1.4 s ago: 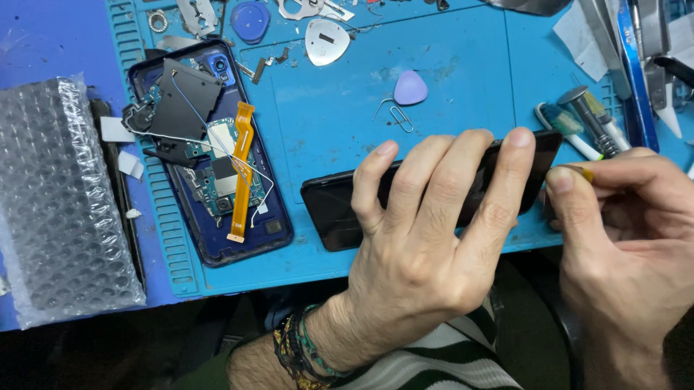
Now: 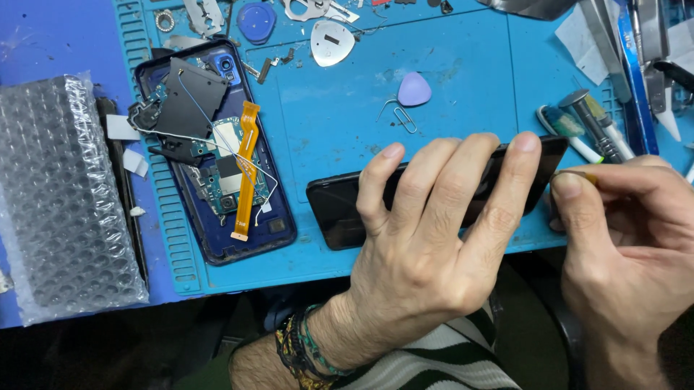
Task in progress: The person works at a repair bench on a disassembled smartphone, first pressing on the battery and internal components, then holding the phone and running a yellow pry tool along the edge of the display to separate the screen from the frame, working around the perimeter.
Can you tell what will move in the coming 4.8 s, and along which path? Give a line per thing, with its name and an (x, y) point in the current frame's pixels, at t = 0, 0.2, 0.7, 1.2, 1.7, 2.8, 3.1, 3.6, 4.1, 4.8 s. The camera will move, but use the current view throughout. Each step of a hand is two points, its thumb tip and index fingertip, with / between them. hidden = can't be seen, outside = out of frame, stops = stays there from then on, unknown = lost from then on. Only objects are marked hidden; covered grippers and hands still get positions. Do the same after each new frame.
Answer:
black smartphone display assembly: (436, 193) (437, 193) (440, 195) (437, 196) (438, 195) (443, 199) (447, 201) (441, 210) (428, 210) (409, 209)
yellow pry tool: (582, 177) (584, 176) (597, 170) (586, 175) (577, 178) (615, 158) hidden hidden hidden hidden
left hand: (508, 181)/(521, 133) (508, 181)/(521, 137) (506, 186)/(526, 138) (508, 184)/(527, 140) (511, 186)/(524, 138) (513, 187)/(533, 150) (529, 185)/(552, 163) (503, 183)/(568, 221) (470, 180)/(483, 151) (396, 224)/(376, 190)
right hand: (565, 180)/(582, 183) (563, 175)/(585, 180) (583, 170)/(607, 171) (573, 175)/(595, 185) (573, 175)/(590, 194) (592, 151)/(612, 147) (609, 161)/(615, 152) (560, 199)/(558, 178) (560, 186)/(557, 167) (609, 193)/(581, 141)

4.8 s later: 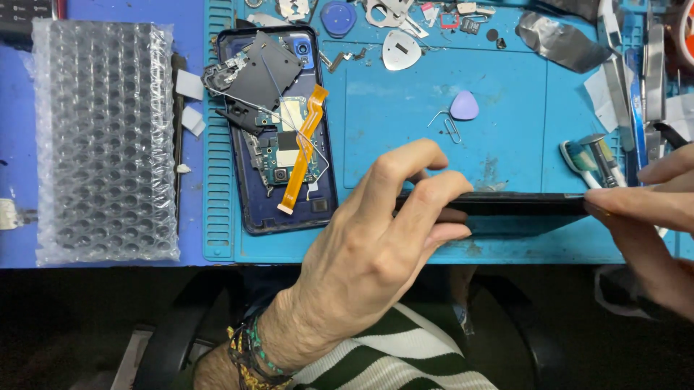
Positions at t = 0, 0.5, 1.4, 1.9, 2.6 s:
black smartphone display assembly: (486, 207) (484, 206) (431, 218) (465, 220) (517, 222)
yellow pry tool: hidden (540, 207) (437, 210) hidden hidden
left hand: (462, 222)/(463, 184) (458, 224)/(464, 181) (441, 198)/(428, 134) (442, 195)/(431, 135) (482, 251)/(503, 199)
right hand: (613, 227)/(597, 178) (560, 207)/(537, 193) (442, 185)/(438, 196) (436, 205)/(411, 198) outside

